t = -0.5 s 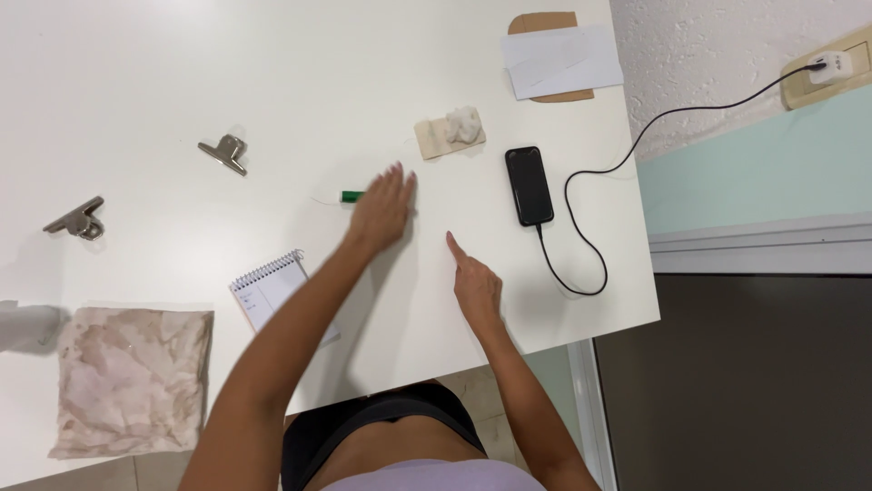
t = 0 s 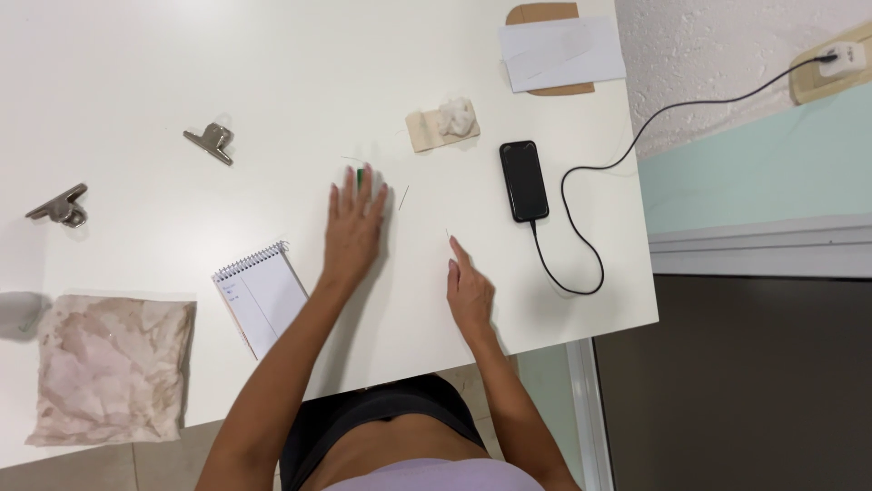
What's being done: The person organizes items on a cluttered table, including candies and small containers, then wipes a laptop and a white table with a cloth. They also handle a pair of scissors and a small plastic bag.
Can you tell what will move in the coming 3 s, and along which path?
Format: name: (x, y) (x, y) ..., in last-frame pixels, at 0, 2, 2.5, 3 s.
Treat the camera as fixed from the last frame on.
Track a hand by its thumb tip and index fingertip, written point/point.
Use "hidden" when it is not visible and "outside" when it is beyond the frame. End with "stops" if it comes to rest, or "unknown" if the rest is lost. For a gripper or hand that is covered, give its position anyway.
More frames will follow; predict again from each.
left hand: (377, 215)/(384, 183) (381, 386)/(388, 371) unknown

